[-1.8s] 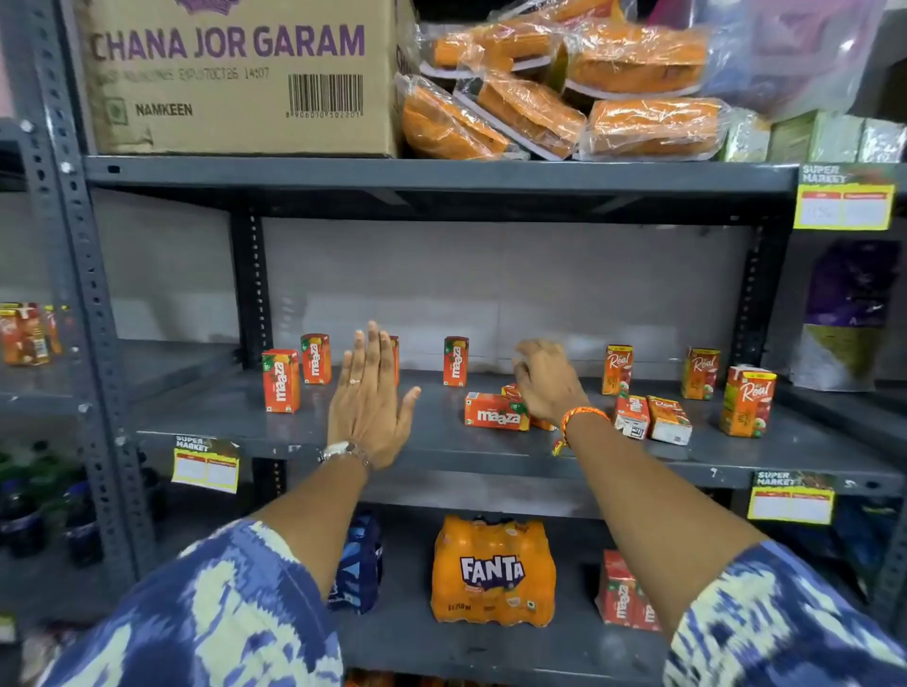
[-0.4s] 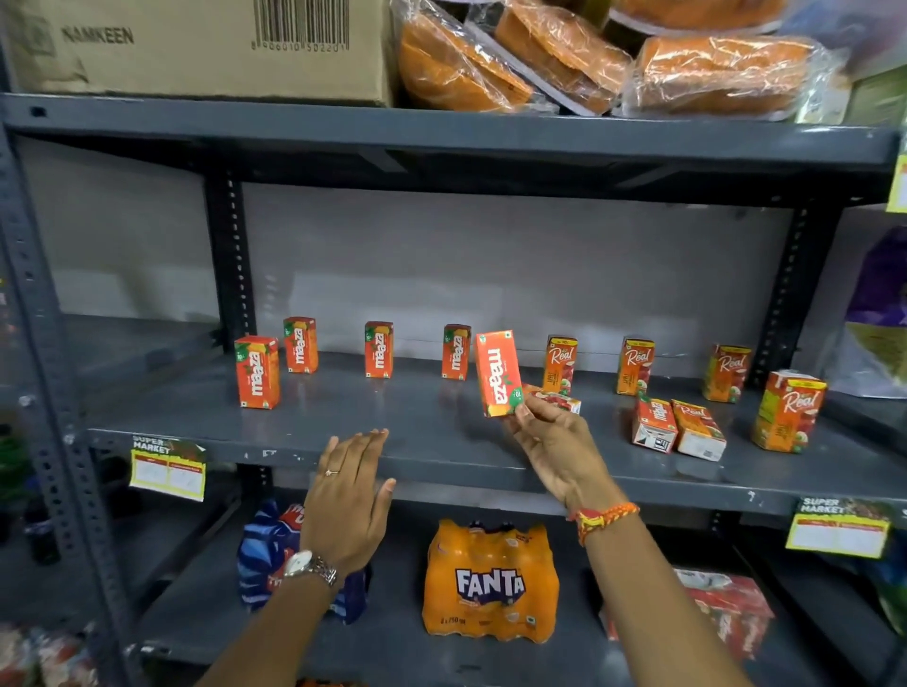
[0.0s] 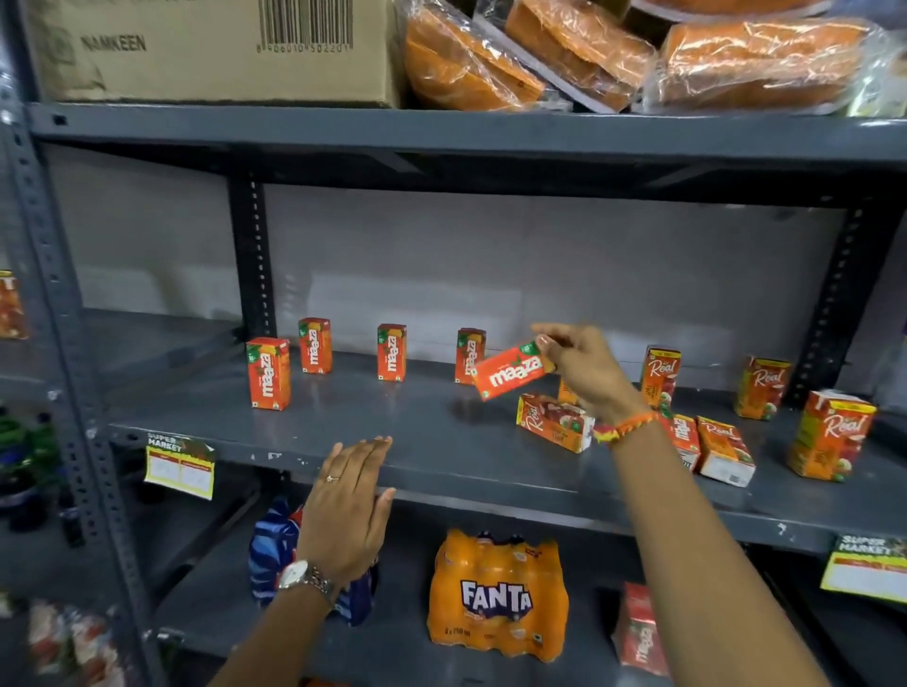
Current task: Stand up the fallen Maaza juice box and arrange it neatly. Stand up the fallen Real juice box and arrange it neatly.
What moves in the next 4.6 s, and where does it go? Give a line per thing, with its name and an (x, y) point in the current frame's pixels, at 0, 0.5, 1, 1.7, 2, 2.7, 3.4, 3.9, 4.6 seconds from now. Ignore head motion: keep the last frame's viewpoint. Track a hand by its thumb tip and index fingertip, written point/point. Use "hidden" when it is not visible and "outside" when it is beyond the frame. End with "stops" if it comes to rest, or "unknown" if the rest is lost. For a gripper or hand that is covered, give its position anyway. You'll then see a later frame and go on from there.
Maaza juice box: (512, 370) (457, 392) stops
Real juice box: (554, 422) (554, 422) (554, 422) (556, 411) (593, 405) stops
Real juice box: (724, 450) (724, 450) (724, 450) (724, 450) (724, 450) (724, 450) (716, 447) (694, 426) (736, 413)
left hand: (386, 487)/(383, 443) (385, 491)/(387, 447) (388, 484)/(381, 445) (478, 501)/(463, 467) (477, 501)/(462, 466) (478, 502)/(462, 465) (482, 497)/(460, 463) stops
right hand: (541, 341)/(533, 338) (452, 356)/(450, 354) (529, 353)/(533, 369) (578, 418)/(577, 424) (600, 425)/(590, 411) (598, 420)/(603, 419) (749, 454)/(750, 470) (699, 441)/(719, 452) (752, 455)/(745, 429)

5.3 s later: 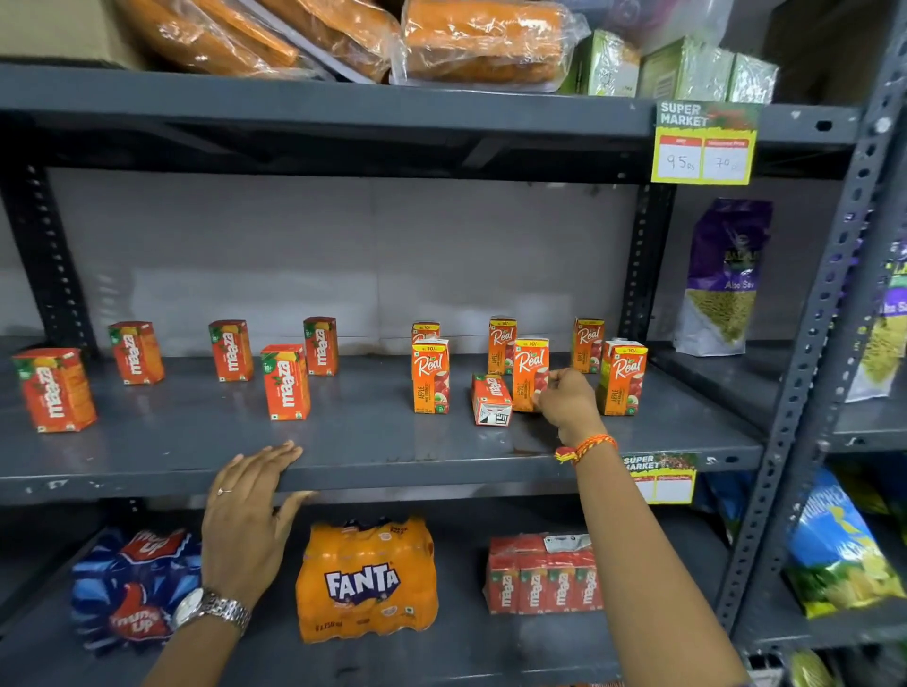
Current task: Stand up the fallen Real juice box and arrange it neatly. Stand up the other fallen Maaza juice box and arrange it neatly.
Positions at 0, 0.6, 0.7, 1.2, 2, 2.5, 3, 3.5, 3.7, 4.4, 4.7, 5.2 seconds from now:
Maaza juice box: (490, 399) (490, 399) (490, 397) (476, 396) (466, 357) (257, 354) (148, 382) (143, 389) (156, 387) stops
left hand: (314, 486)/(295, 456) (315, 478)/(296, 452) (315, 482)/(296, 455) (308, 492)/(294, 455) (317, 490)/(304, 453) (123, 488)/(125, 455) (97, 502)/(107, 456) (96, 503)/(105, 458) (95, 505)/(104, 459) (94, 509)/(102, 459) (104, 507)/(106, 458) (128, 437)/(119, 387)
right hand: (538, 394)/(536, 389) (504, 383)/(519, 413) (487, 390)/(511, 406) (491, 386)/(497, 403) (481, 401)/(475, 386) (276, 394)/(278, 380) (168, 407)/(174, 402) (164, 411)/(185, 405) (167, 418)/(190, 413) (205, 424)/(213, 408) (288, 415)/(318, 388) (276, 408)/(300, 389)

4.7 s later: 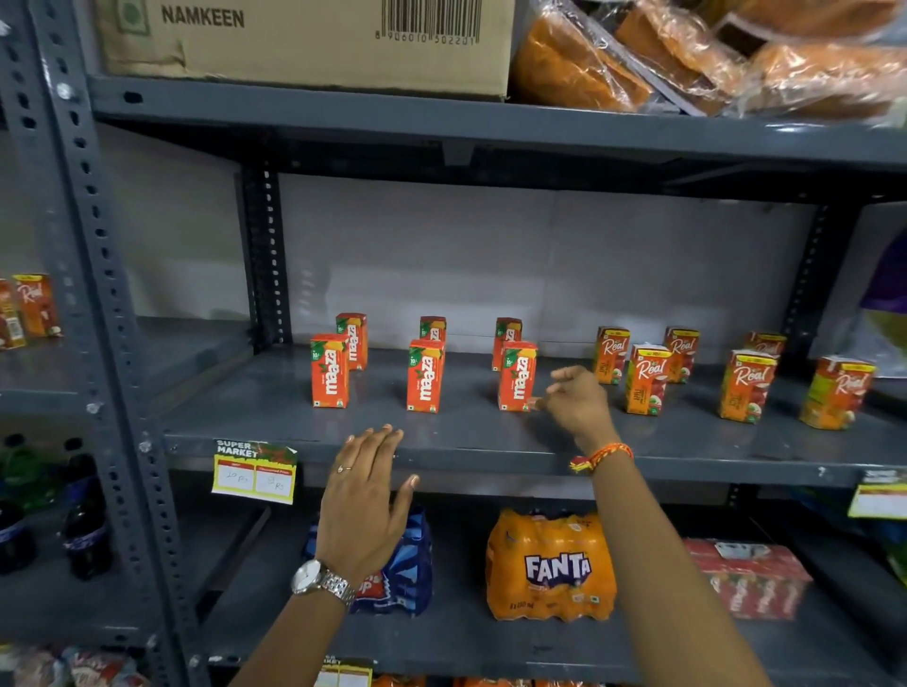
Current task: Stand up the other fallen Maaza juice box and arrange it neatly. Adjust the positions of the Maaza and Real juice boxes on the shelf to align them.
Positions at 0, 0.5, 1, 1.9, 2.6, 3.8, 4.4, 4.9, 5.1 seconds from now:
Real juice box: (747, 387) (747, 387) (747, 387) (747, 387) (747, 387) (747, 387) (728, 381) (717, 387) (717, 389)
left hand: (411, 475)/(398, 433) (404, 416)/(386, 371) (440, 405)/(430, 383) (438, 408)/(430, 387) (328, 412)/(299, 367) (459, 404)/(456, 372) (657, 407)/(635, 372) (644, 415)/(629, 387) (645, 414)/(630, 386)
right hand: (530, 406)/(549, 384) (518, 400)/(526, 384) (531, 403)/(534, 394) (530, 405)/(542, 398) (600, 443)/(599, 436) (732, 443)/(727, 434) (738, 405)/(735, 388) (737, 411)/(727, 396) (739, 411)/(728, 395)

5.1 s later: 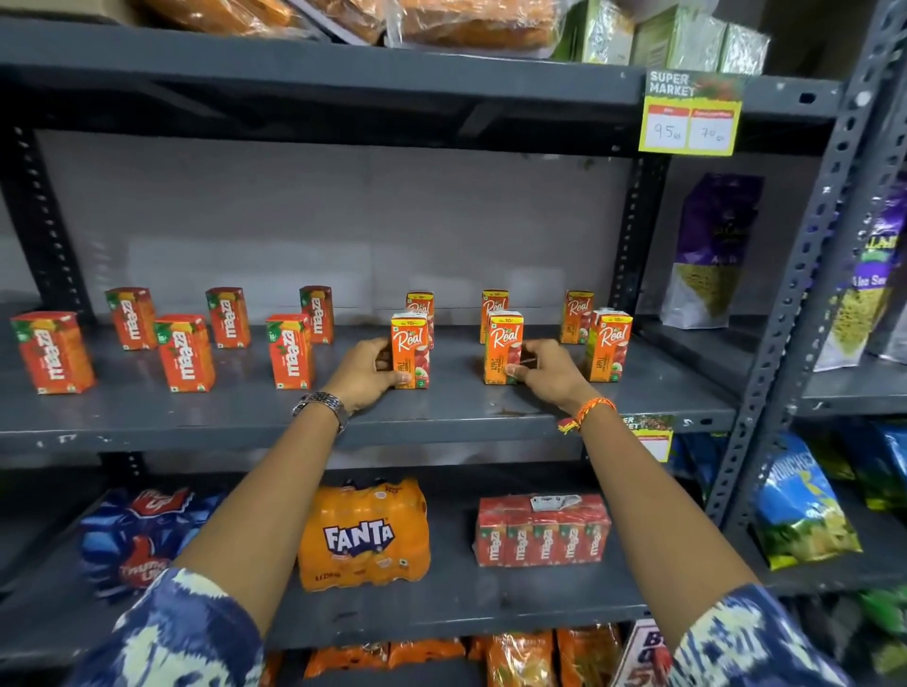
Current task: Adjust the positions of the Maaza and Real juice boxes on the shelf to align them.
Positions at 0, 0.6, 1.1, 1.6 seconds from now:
left hand: (409, 379)/(405, 351) (409, 391)/(380, 347) (402, 430)/(385, 404) (409, 432)/(389, 407)
right hand: (506, 369)/(508, 354) (514, 369)/(529, 337) (607, 376)/(604, 355) (616, 373)/(607, 357)

